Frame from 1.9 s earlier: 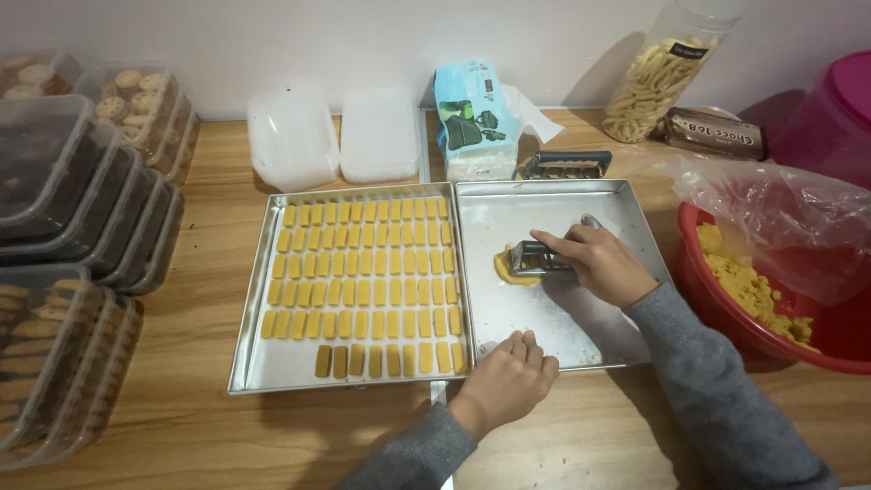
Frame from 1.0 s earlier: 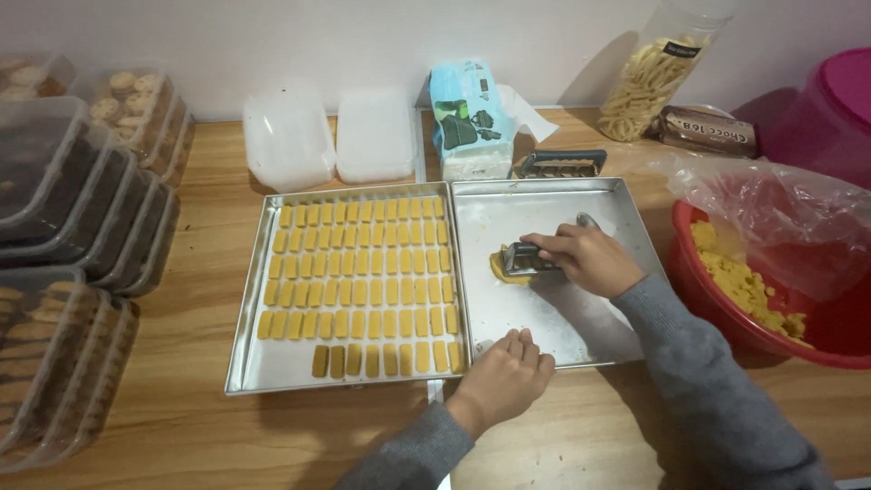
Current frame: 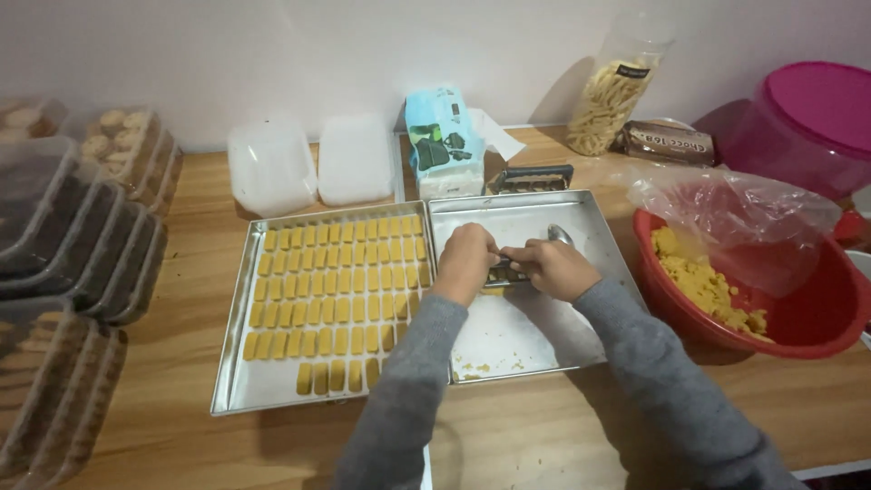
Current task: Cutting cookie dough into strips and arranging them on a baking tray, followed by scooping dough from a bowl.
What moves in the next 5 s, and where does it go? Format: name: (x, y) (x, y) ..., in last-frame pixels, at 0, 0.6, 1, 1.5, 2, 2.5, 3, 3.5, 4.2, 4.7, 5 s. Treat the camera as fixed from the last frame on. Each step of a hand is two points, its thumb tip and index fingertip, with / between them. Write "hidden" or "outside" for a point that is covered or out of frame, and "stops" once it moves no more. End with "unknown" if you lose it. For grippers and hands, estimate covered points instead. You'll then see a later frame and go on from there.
metal cookie cutter with black handle: (506, 269) (508, 271) (508, 272) (508, 260) (507, 268) (504, 272) (509, 268) (486, 225) (462, 225) (475, 231) (475, 231)
metal spoon: (562, 238) (562, 238) (562, 238) (562, 238) (562, 238) (562, 238) (562, 238) hidden hidden (577, 262) (577, 265)
left hand: (496, 259)/(496, 257) (489, 255)/(491, 250) (485, 253)/(491, 253) (499, 273)/(499, 270) (519, 377)/(496, 367) (508, 370)/(491, 373) (521, 379)/(490, 374) (529, 384)/(479, 385) (507, 366)/(493, 378) (523, 383)/(490, 371) (520, 384)/(488, 368)
right hand: (518, 263)/(505, 251) (519, 266)/(508, 259) (522, 273)/(507, 259) (521, 265)/(513, 264) (516, 264)/(505, 258) (522, 269)/(508, 257) (522, 262)/(512, 252) (497, 218)/(492, 221) (476, 226)/(453, 191) (594, 290)/(598, 292) (597, 284)/(600, 282)

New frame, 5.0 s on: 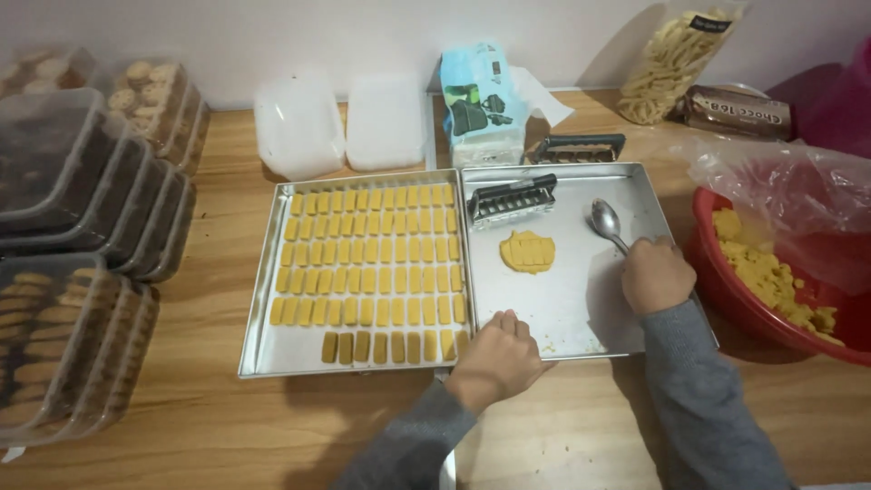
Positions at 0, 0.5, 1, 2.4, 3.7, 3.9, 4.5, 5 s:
metal spoon: (621, 244) (616, 241) (621, 225) (595, 242) (579, 249) (580, 246) (581, 238) (612, 219)
left hand: (551, 366)/(517, 346) (551, 365)/(515, 345) (553, 364)/(516, 345) (557, 368)/(508, 355) (548, 363)/(514, 354) (529, 363)/(507, 354) (535, 353)/(511, 361) (533, 347)/(510, 360)
right hand: (641, 266)/(644, 263) (615, 253)/(622, 229) (596, 231)/(603, 225) (573, 246)/(578, 241) (566, 246)/(569, 253) (566, 246)/(570, 248) (573, 236)/(571, 239) (601, 215)/(596, 218)

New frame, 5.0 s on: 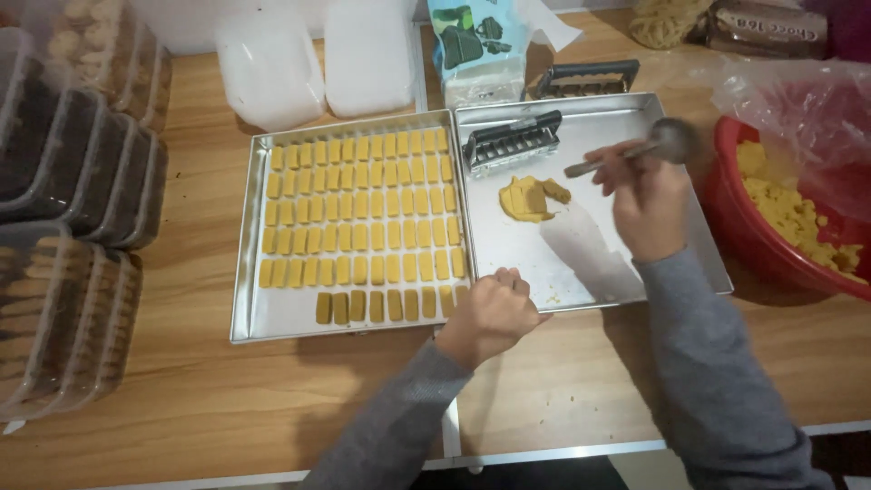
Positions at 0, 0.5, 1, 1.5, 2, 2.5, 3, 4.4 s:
metal spoon: (629, 154) (597, 152) (584, 160) (578, 166) (580, 162) (566, 171) (557, 175) (555, 189)
tapered yellow dough scrap: hidden hidden hidden hidden (519, 183) (520, 178) (515, 175) (492, 185)
right hand: (612, 152)/(607, 156) (595, 149)/(601, 143) (584, 158)/(589, 157) (580, 162)/(580, 164) (577, 159)/(579, 159) (558, 165)/(559, 169) (552, 168)/(549, 171) (538, 188)/(535, 182)

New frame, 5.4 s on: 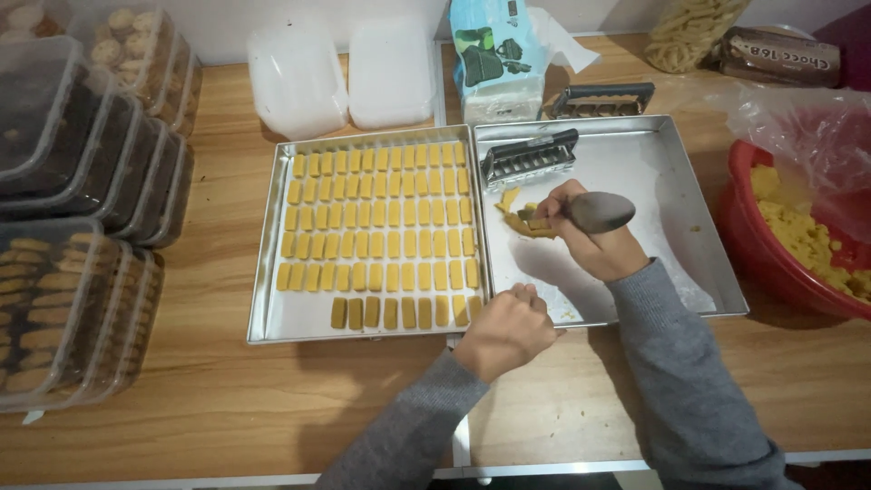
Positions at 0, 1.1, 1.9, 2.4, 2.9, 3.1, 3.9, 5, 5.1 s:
metal spoon: (572, 211) (590, 206) (598, 202) (596, 205) (605, 203) (617, 198) (615, 200) (588, 298) (588, 298)
crescent yellow dough scrap: (519, 226) (527, 247) stops
small curled yellow dough scrap: hidden hidden (551, 235) (554, 235) (567, 241) (573, 242) (580, 233) stops
right hand: (557, 214)/(551, 213) (574, 211)/(570, 204) (585, 206)/(577, 201) (584, 207)/(579, 201) (592, 202)/(585, 199) (607, 197)/(600, 197) (602, 199)/(597, 199) (570, 292)/(559, 275) (573, 288)/(562, 272)

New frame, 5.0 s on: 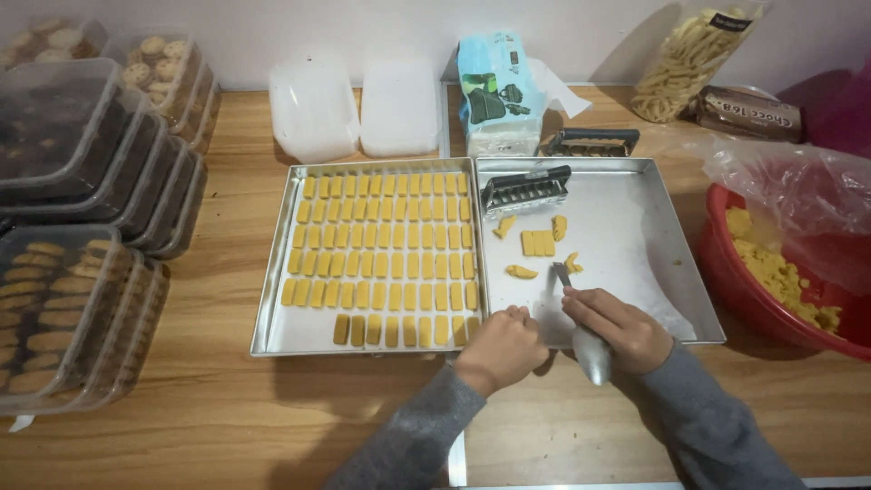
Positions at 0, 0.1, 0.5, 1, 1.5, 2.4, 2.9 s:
metal spoon: (578, 320) (578, 320) (568, 315) (571, 313) (574, 313) (577, 303) (571, 292)
right hand: (562, 314)/(552, 298) (564, 311)/(555, 296) (556, 315)/(551, 295) (555, 312)/(555, 304) (558, 315)/(562, 309) (561, 302)/(562, 301) (561, 288)/(558, 279)

